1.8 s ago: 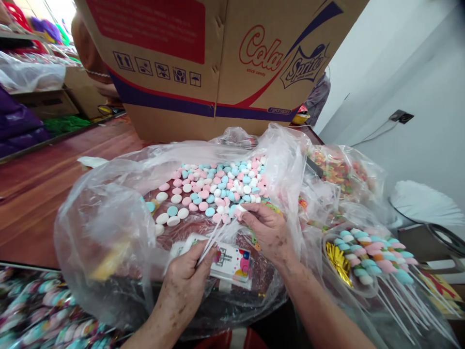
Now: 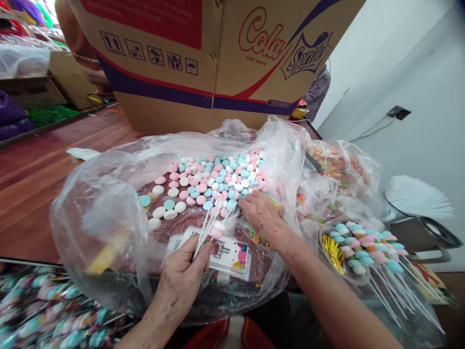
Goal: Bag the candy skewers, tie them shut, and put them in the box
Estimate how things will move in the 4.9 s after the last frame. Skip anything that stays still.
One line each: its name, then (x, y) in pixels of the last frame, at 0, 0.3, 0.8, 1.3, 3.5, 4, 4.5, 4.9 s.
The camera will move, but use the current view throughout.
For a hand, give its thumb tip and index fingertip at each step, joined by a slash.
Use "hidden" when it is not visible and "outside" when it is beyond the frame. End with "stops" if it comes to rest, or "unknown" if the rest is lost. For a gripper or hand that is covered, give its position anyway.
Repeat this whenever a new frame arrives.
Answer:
bunch of white plastic sticks: (206, 227) (206, 231) (215, 233) (213, 234) (186, 227) (205, 235) stops
pastel candy skewer with yellow rings: (218, 230) (221, 230) (227, 232) (226, 232) (203, 226) (220, 230) stops
left hand: (210, 245)/(205, 264) (213, 244)/(214, 252) (217, 244)/(220, 246) (216, 245)/(216, 257) (194, 244)/(195, 257) (207, 248)/(207, 261) (208, 247)/(207, 258) (210, 247)/(213, 253)
right hand: (244, 209)/(240, 213) (244, 206)/(237, 205) (249, 207)/(244, 200) (245, 212)/(240, 204) (231, 215)/(223, 213) (242, 202)/(241, 201) (238, 209)/(237, 198) (235, 215)/(229, 204)

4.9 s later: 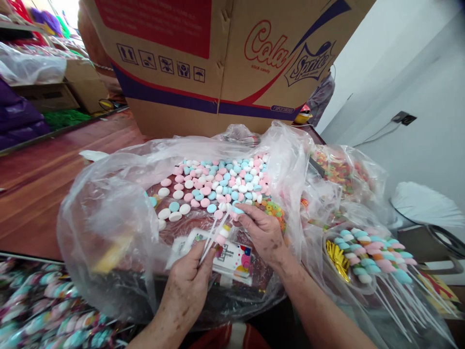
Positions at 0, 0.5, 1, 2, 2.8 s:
bunch of white plastic sticks: (212, 236) (213, 229) (205, 226) (208, 229) (221, 233)
pastel candy skewer with yellow rings: (224, 232) (223, 234) (221, 227) (224, 227) (233, 232)
left hand: (214, 248)/(217, 255) (215, 250)/(213, 263) (211, 246)/(209, 264) (213, 246)/(210, 265) (222, 249)/(221, 260)
right hand: (239, 217)/(233, 206) (231, 233)/(220, 221) (263, 220)/(260, 222) (257, 224)/(251, 224) (253, 219)/(249, 213)

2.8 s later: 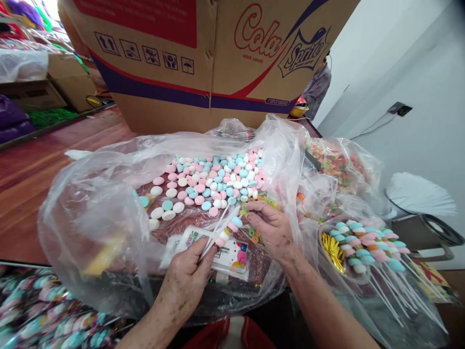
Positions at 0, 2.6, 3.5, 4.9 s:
bunch of white plastic sticks: (215, 231) hidden (205, 230) (204, 226)
pastel candy skewer with yellow rings: (228, 230) hidden (222, 225) (219, 225)
right hand: (248, 216)/(243, 210) (237, 208)/(228, 209) (240, 203)/(235, 198) (232, 219)/(220, 207)

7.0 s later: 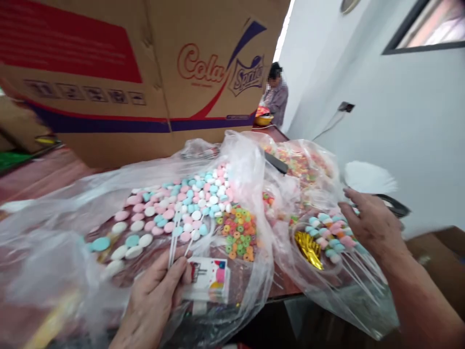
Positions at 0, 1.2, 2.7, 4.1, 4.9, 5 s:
bunch of white plastic sticks: (175, 244) (156, 256) (182, 257) hidden (172, 258) (172, 258)
pastel candy skewer with red ring: hidden (173, 256) (193, 252) hidden (185, 257) (186, 257)
left hand: (188, 257)/(186, 264) (166, 272)/(170, 293) (181, 274)/(182, 290) unknown
right hand: (339, 204)/(337, 193) (195, 240)/(190, 237) (203, 233)/(200, 222) (234, 226)/(232, 229) (235, 233)/(226, 228) (235, 231)/(227, 228)

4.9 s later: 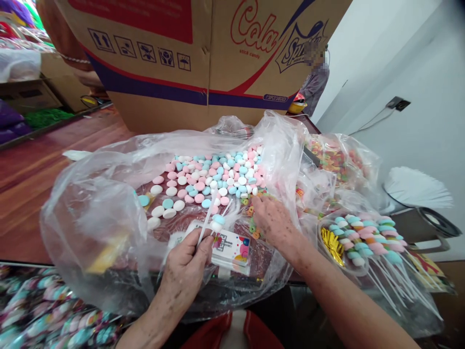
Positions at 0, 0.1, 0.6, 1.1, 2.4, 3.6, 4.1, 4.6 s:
bunch of white plastic sticks: (206, 221) (206, 221) (225, 227) (229, 225) (216, 222) (175, 213) stops
pastel candy skewer with red ring: (217, 223) (218, 223) (234, 231) (236, 228) (226, 229) (193, 219) stops
red gummy ring: hidden hidden (262, 205) (251, 209) (232, 221) (197, 210) stops
left hand: (212, 237)/(212, 249) (212, 238)/(212, 250) (224, 244)/(226, 251) (226, 242)/(227, 253) (219, 242)/(220, 256) (186, 238)/(190, 233) stops
right hand: (260, 212)/(252, 207) (260, 211)/(253, 207) (260, 205)/(261, 204) (253, 213)/(253, 208) (244, 222)/(235, 209) (217, 208)/(213, 209) (236, 205)/(232, 205) (239, 196)/(235, 196)

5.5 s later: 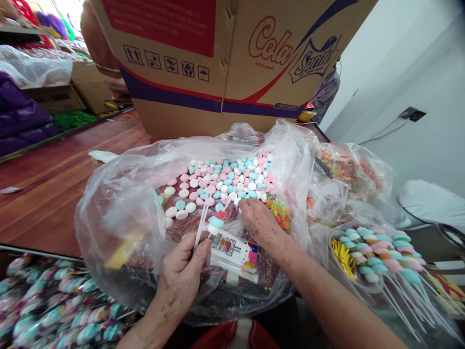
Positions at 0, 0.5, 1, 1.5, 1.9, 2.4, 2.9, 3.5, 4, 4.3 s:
bunch of white plastic sticks: (201, 223) (220, 222) (225, 221) (226, 223) (223, 221) (217, 222) (215, 218) (215, 217) (215, 218) (225, 227)
pastel candy skewer with red ring: (216, 223) (230, 227) (234, 227) (234, 227) (230, 230) (229, 226) (227, 225) (227, 226) (229, 226) (237, 232)
red gummy ring: (221, 215) (235, 221) (238, 220) (237, 221) (231, 225) (231, 223) (230, 220) (230, 222) (231, 222) (240, 230)
round pink candy: hidden (249, 204) (248, 206) (243, 210) (233, 220) (233, 216) (233, 214) (233, 214) (235, 215) (245, 224)
left hand: (207, 242)/(211, 245) (220, 243)/(220, 254) (223, 241)/(221, 253) (225, 245)/(226, 256) (225, 244)/(225, 253) (224, 242)/(221, 257) (225, 242)/(222, 253) (225, 242)/(223, 250) (225, 243)/(223, 252) (228, 250)/(225, 265)
right hand: (246, 212)/(237, 212) (249, 203)/(249, 201) (249, 206)/(243, 202) (246, 212)/(237, 203) (240, 227)/(226, 214) (273, 211)/(265, 206) (279, 224)/(271, 226) (268, 239)/(264, 241) (275, 234)/(272, 235) (275, 220)/(277, 220)

